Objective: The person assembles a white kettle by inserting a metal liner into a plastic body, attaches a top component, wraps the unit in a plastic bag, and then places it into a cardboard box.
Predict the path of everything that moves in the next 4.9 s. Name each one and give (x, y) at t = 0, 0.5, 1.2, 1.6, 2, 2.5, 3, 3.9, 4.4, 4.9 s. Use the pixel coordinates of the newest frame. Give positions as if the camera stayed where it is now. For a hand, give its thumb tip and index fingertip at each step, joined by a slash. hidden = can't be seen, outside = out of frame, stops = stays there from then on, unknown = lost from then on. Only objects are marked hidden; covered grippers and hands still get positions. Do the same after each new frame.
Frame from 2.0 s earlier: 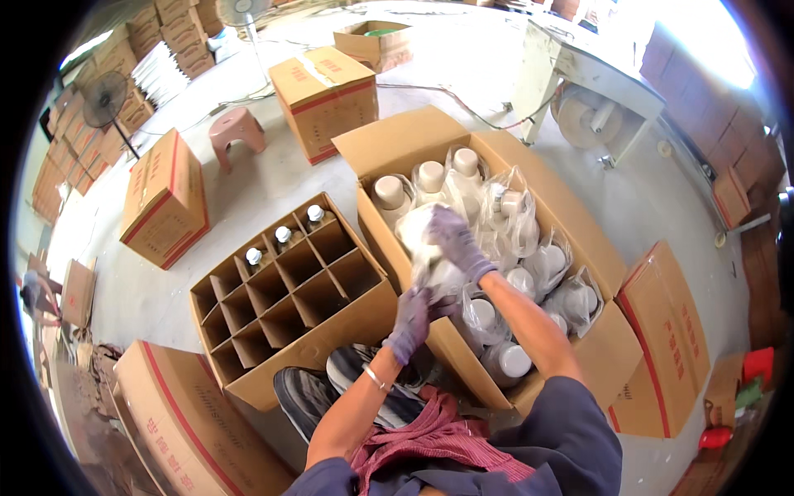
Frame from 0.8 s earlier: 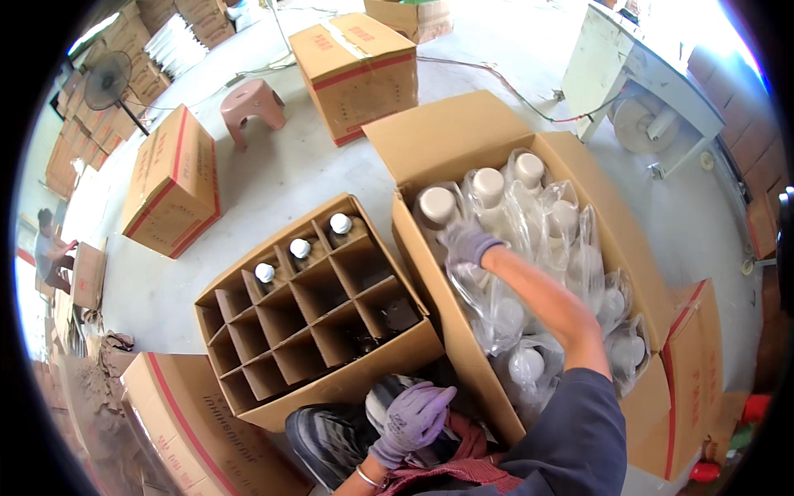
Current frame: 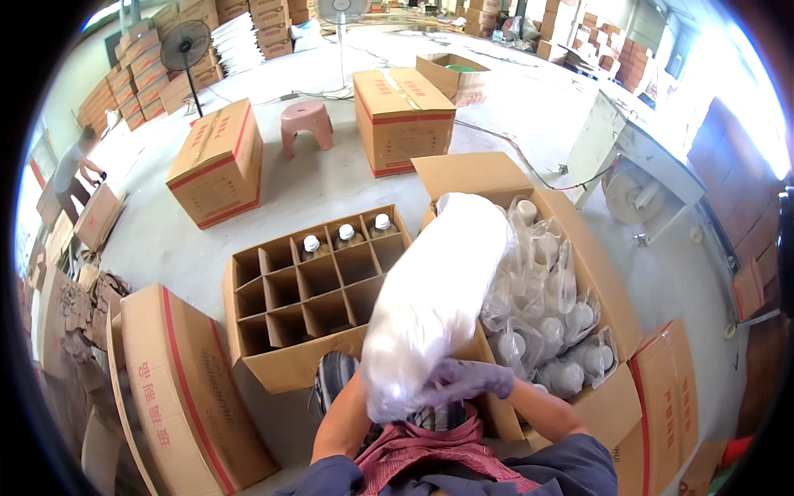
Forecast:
white plastic kettle body: (434, 291) (376, 376) (364, 394) (367, 387) (363, 391) stops
clear plastic bag: (434, 291) (375, 316) (420, 340) (434, 359) stops
round beige kettle cap: hidden (347, 300) (340, 326) (344, 319) (334, 323) (301, 272) (278, 284) (246, 290) (276, 347) (269, 311)
shiny metal liner: (313, 248) (313, 248) (313, 248) (313, 248) (313, 248) (313, 248) (313, 248) (288, 257) (342, 309) hidden
left hand: (412, 299)/(435, 295) (313, 287)/(341, 281) (279, 327)/(298, 318) (289, 320)/(302, 310) (286, 331)/(296, 305) (285, 269)/(287, 266) (282, 287)/(263, 288) (294, 287)/(305, 269) (331, 364)/(328, 340) (269, 326)/(268, 315)
right hand: (441, 394)/(418, 378) (421, 386)/(399, 315) (418, 339)/(412, 328) (372, 311)/(356, 297) (374, 325)/(357, 288) (319, 272)/(322, 244) (304, 262)/(309, 272) (335, 309)/(304, 273) (354, 322)/(347, 275) (342, 345)/(346, 328)

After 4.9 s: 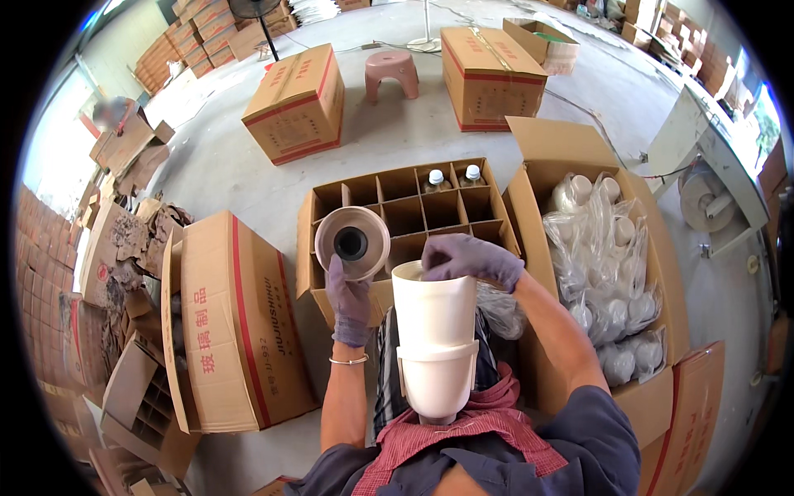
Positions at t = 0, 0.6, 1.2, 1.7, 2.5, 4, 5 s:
white plastic kettle body: (435, 341) (430, 339) (430, 350) (437, 343) (444, 342) (445, 344) (465, 360)
round beige kettle cap: (352, 243) (434, 258) (428, 281) (438, 271) (454, 272) (439, 278) (506, 296)
left hand: (350, 258)/(349, 247) (417, 265)/(426, 255) (403, 281)/(416, 273) (464, 394)/(470, 355) (448, 379)/(456, 352) (462, 378)/(478, 362) (494, 422)/(466, 369)
right hand: (427, 285)/(431, 268) (467, 264)/(451, 244) (466, 312)/(462, 284) (444, 284)/(451, 266) (468, 289)/(462, 271) (457, 287)/(444, 269) (509, 299)/(507, 294)

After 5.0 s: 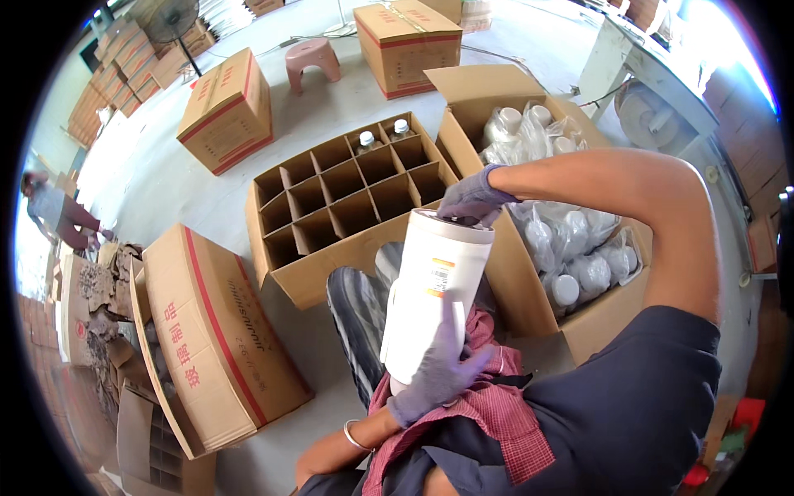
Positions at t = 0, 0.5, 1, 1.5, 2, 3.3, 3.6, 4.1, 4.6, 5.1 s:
white plastic kettle body: (432, 301) (393, 317) (359, 315) (383, 285) (412, 288) (404, 287) (395, 291) (382, 280) (408, 231) (495, 130)
clear plastic bag: (463, 269) (463, 269) (454, 275) (454, 219) (439, 195) (433, 226) (402, 242) (384, 230) (413, 198) (505, 112)
round beige kettle cap: (452, 223) (373, 257) (316, 254) (347, 221) (401, 225) (383, 218) (369, 225) hidden hidden hidden
left hand: (475, 346)/(428, 296) (347, 333)/(351, 316) (312, 274)/(324, 270) (328, 203)/(340, 198) (317, 215)/(309, 186) (350, 275)/(352, 259) (346, 343)/(349, 336) (343, 307)/(334, 284) (374, 255)/(386, 247) (491, 169)/(493, 156)
right hand: (455, 225)/(452, 222) (381, 254)/(381, 234) (446, 292)/(452, 287) (384, 240)/(378, 225) (421, 216)/(417, 200) (441, 279)/(441, 260) (447, 351)/(445, 314) (409, 327)/(426, 273) (434, 334)/(443, 285) (520, 103)/(515, 99)

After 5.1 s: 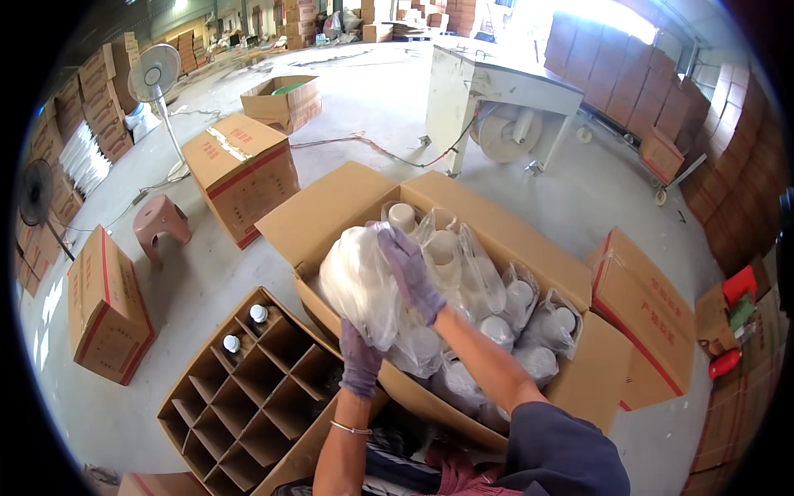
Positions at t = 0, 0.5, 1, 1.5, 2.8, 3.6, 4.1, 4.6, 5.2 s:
white plastic kettle body: (362, 283) (332, 279) stops
clear plastic bag: (362, 285) (330, 284) (328, 271) stops
white plastic kettle body: (401, 221) (401, 221) (401, 221) (368, 255) outside outside outside outside outside
clear plastic bag: (402, 226) (402, 226) (402, 226) (366, 250) outside (188, 468) (363, 427) stops
round beige kettle cap: hidden hidden hidden hidden hidden (253, 493) (254, 478) outside (250, 482)
left hand: (378, 328)/(373, 310) (339, 385)/(344, 371) (338, 407)/(342, 394) (331, 414)/(337, 400) outside/(227, 464) (175, 482)/(187, 462) (208, 480)/(226, 455) (229, 483)/(241, 459) outside/(210, 459)
right hand: (378, 243)/(369, 236) (345, 312)/(341, 298) (367, 259)/(362, 253) (380, 227)/(383, 228) (302, 468)/(272, 451) (269, 454)/(258, 445) (349, 419)/(341, 401) outside/(241, 479) (281, 485)/(234, 456)

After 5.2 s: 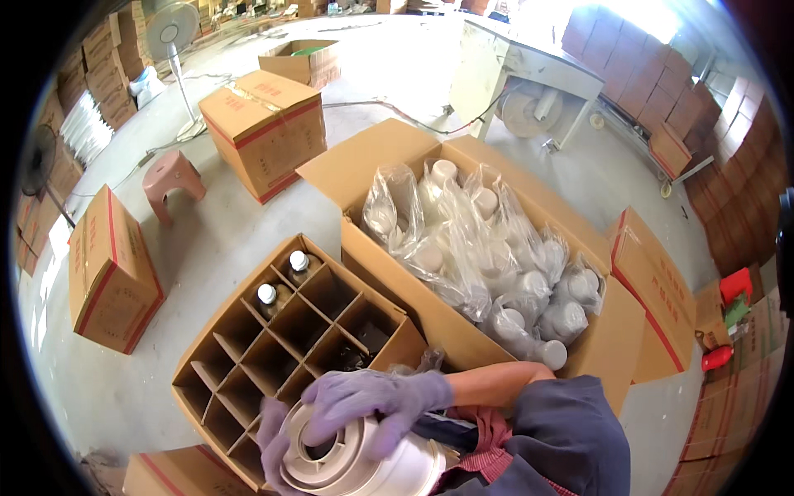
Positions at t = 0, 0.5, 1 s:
white plastic kettle body: (391, 465) (365, 461) (365, 461)
round beige kettle cap: (328, 446) (265, 368) (232, 372)
left hand: (307, 479)/(261, 428) (250, 378)/(242, 373) (236, 389)/(222, 392)
right hand: (387, 437)/(308, 416) (283, 363)/(273, 317) (258, 305)/(255, 289)

